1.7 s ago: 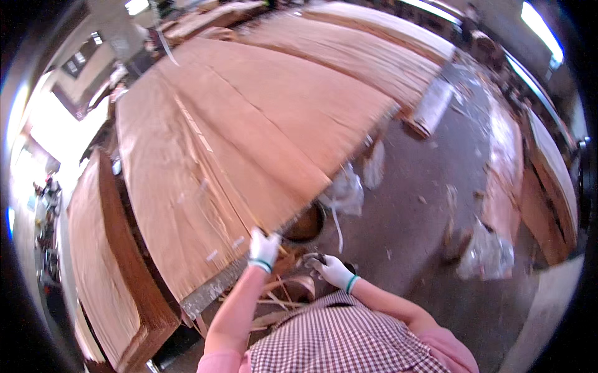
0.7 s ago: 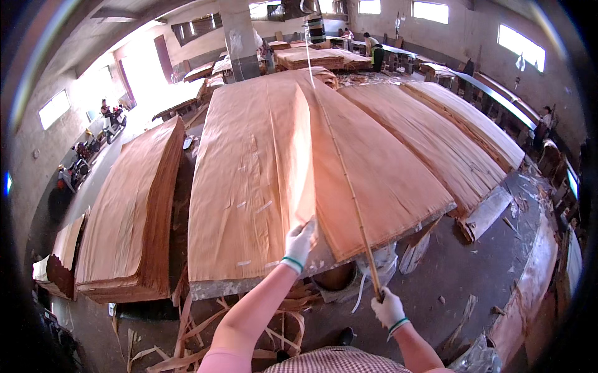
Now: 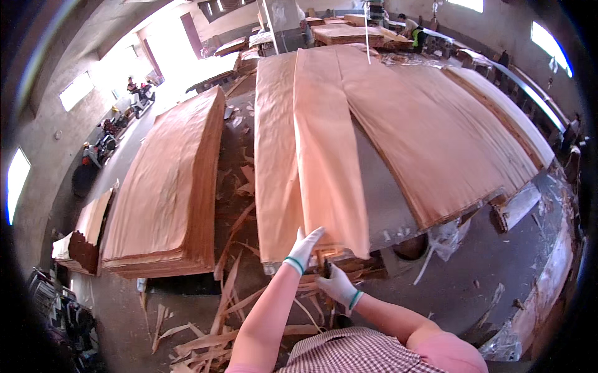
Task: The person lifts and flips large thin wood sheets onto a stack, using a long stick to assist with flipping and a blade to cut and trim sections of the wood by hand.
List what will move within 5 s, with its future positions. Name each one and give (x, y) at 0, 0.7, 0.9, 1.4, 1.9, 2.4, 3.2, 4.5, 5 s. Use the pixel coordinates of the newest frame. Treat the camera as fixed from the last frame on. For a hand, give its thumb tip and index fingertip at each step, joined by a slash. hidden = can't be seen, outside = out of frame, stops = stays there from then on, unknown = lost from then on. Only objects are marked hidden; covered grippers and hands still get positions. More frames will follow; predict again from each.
long bamboo stick: (277, 240) (108, 308) (95, 305) (77, 272) (89, 260) (94, 263) stops
small dark-handled blade: (326, 269) (198, 308) (233, 292) (198, 252) (173, 234) (166, 260) (180, 258) (169, 243) (182, 256)
large taped wood veneer sheet: (308, 149) (132, 214) (125, 214) (86, 201) (81, 200) (88, 201) (99, 203) (121, 210) (122, 212)
left hand: (317, 230)/(307, 224) (122, 279)/(121, 273) (102, 282)/(102, 273) (86, 263)/(85, 257) (103, 251)/(102, 245) (109, 252)/(109, 247) (108, 253)/(110, 255) (107, 251)/(107, 250) (104, 250)/(104, 248)
right hand: (313, 279)/(315, 272) (192, 300)/(196, 307) (227, 279)/(227, 288) (209, 241)/(200, 247) (169, 231)/(172, 232) (163, 257)/(165, 259) (180, 252)/(180, 255) (167, 242)/(171, 241) (181, 252)/(181, 254)

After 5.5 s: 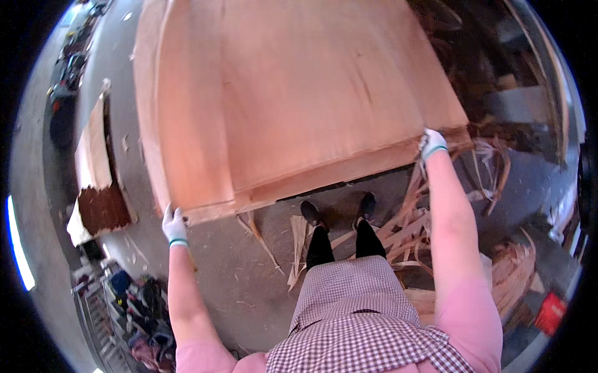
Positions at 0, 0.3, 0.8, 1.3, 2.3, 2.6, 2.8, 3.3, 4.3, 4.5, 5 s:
long bamboo stick: (192, 263) (186, 249) (177, 223) (177, 223) (181, 122) (152, 122) (130, 127) (86, 172) (400, 251) (528, 222) hidden
small dark-handled blade: (423, 142) (428, 145) (354, 226) (232, 223) hidden hidden hidden (291, 311) (386, 317) (426, 305) (528, 260)
large taped wood veneer sheet: (290, 84) (288, 81) (265, 69) (216, 74) (167, 48) (157, 63) (149, 67) (108, 102) outside stops
left hand: (179, 205)/(172, 198) (186, 207)/(174, 200) (225, 194)/(215, 184) (152, 210)/(153, 208) (239, 256)/(240, 250) (244, 241)/(248, 238) (253, 250)/(255, 246) (231, 239)/(234, 237) (277, 211)/(278, 215) (358, 201)/(358, 205) (541, 178)/(542, 171)
right hand: (427, 128)/(430, 134) (436, 129)/(435, 133) (347, 231)/(345, 233) (226, 224)/(228, 226) (332, 300)/(340, 293) (345, 321)/(351, 314) (340, 330)/(346, 323) (278, 312)/(289, 306) (376, 323)/(381, 311) (425, 311)/(426, 301) (527, 262)/(529, 258)

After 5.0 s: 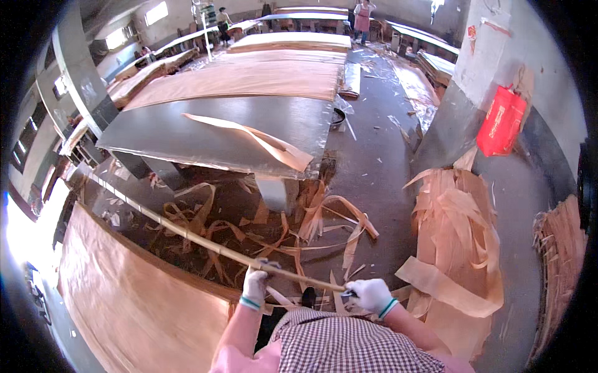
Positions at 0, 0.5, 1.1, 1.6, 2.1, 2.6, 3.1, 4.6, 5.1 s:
long bamboo stick: (187, 235) (286, 112) (306, 70) (306, 61) (300, 59) (303, 61) (304, 51) (296, 60) (318, 69)
small dark-handled blade: (349, 294) (380, 194) (380, 124) (363, 89) (355, 79) (358, 77) (345, 63) (339, 66) (332, 84)
large wood veneer sheet: (243, 84) (243, 84) (243, 84) (243, 84) (265, 101) (267, 103) (263, 106) (270, 100) (265, 96)
narrow wood veneer strip: (260, 138) (274, 116) (238, 172) hidden hidden hidden hidden hidden hidden
left hand: (263, 274)/(264, 263) (290, 164)/(266, 160) (258, 228)/(251, 238) (311, 101)/(308, 104) (316, 104)/(309, 112) (316, 110)/(314, 115) (314, 106)/(314, 110) (299, 53)/(298, 56) (302, 52)/(298, 54)
right hand: (348, 299)/(348, 291) (377, 198)/(377, 192) (378, 126)/(377, 126) (361, 91)/(360, 92) (354, 82)/(352, 84) (358, 79)/(356, 81) (344, 66)/(344, 67) (336, 65)/(336, 67) (325, 80)/(326, 82)

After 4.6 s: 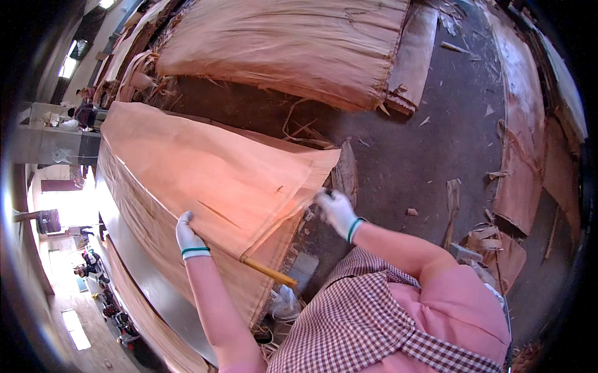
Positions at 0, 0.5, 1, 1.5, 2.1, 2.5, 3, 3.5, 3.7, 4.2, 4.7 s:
long bamboo stick: (192, 229) (243, 246) (230, 258) (230, 336) outside outside (242, 363) (238, 366) (236, 368) (234, 371) outside
small dark-handled blade: (327, 195) (321, 194) (322, 140) (306, 133) outside (257, 343) (247, 315) (233, 324) (220, 317) (214, 333) (196, 359)
large wood veneer sheet: (224, 177) (211, 171) (208, 167) (173, 200) (182, 309) (182, 308) (174, 294) (170, 312) (172, 306) (173, 325) (167, 336)
left hand: (189, 212)/(194, 207) (194, 206)/(191, 200) (165, 199)/(168, 200) (143, 268)/(146, 260) (197, 345)/(192, 339) (212, 352)/(205, 347) (197, 337)/(193, 333) (199, 341)/(195, 338) (217, 347)/(203, 342) (229, 352)/(216, 344) (212, 361)/(204, 352)
right hand: (316, 198)/(314, 202) (310, 174)/(311, 180) (313, 140)/(314, 149) (278, 130)/(275, 133) (254, 369)/(249, 369) (272, 347)/(270, 341) (242, 319)/(245, 317) (229, 326)/(232, 321) (220, 323)/(223, 316) (213, 334)/(212, 330) (198, 361)/(195, 356)

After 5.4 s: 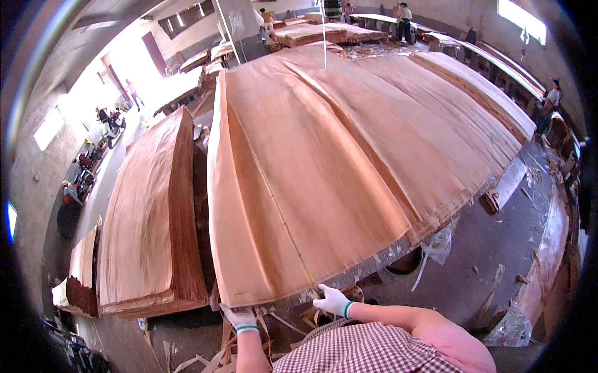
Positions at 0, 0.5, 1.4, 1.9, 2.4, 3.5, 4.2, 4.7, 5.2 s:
long bamboo stick: (273, 196) (303, 167) (386, 174) (437, 150) (412, 212) (251, 311) (108, 342) (91, 324) (88, 275)
small dark-handled blade: (348, 255) (375, 265) (436, 289) (480, 261) (442, 296) (260, 318) (210, 323) (189, 292) (159, 287)
large wood veneer sheet: (299, 177) (293, 171) (343, 160) (360, 148) (343, 147) (234, 206) (114, 251) (103, 239) (102, 244)
left hand: (219, 306)/(226, 297) (214, 298)/(211, 294) (382, 236)/(376, 223) (410, 216)/(407, 208) (404, 189)/(402, 185) (244, 275)/(244, 270) (100, 313)/(99, 307) (88, 299)/(87, 294) (98, 291)/(97, 288)
right hand: (312, 300)/(315, 284) (366, 270)/(367, 269) (431, 293)/(431, 289) (475, 262)/(476, 260) (436, 300)/(440, 298) (251, 327)/(254, 316) (205, 306)/(205, 317) (190, 284)/(189, 286) (156, 285)/(158, 286)

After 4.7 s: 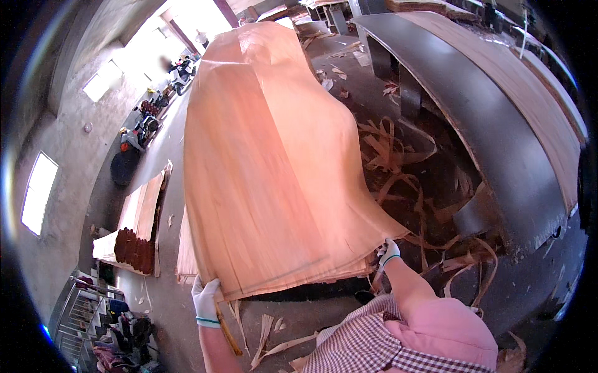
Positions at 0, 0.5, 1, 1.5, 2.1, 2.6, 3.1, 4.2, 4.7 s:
long bamboo stick: (226, 331) (193, 229) (202, 226) (203, 220) (199, 280) (206, 291) (210, 292) (216, 283) (209, 213)
small dark-handled blade: (382, 250) (361, 245) (338, 274) (332, 266) (333, 258) (333, 266) (340, 272) (269, 305) (223, 296)
large wood veneer sheet: (271, 168) (247, 178) (249, 183) (248, 183) (270, 197) (268, 206) (259, 224) (253, 198) (230, 197)
left hand: (216, 281)/(212, 270) (208, 254)/(206, 248) (214, 258)/(213, 252) (216, 252)/(214, 247) (202, 260)/(201, 259) (211, 268)/(209, 266) (213, 272)/(214, 270) (191, 249)/(190, 243) (181, 276)/(179, 270)
right hand: (386, 239)/(386, 241) (352, 242)/(354, 244) (332, 268)/(336, 270) (325, 259)/(331, 259) (326, 253)/(327, 257) (336, 257)/(335, 261) (342, 261)/(342, 264) (264, 306)/(266, 307) (219, 291)/(217, 292)

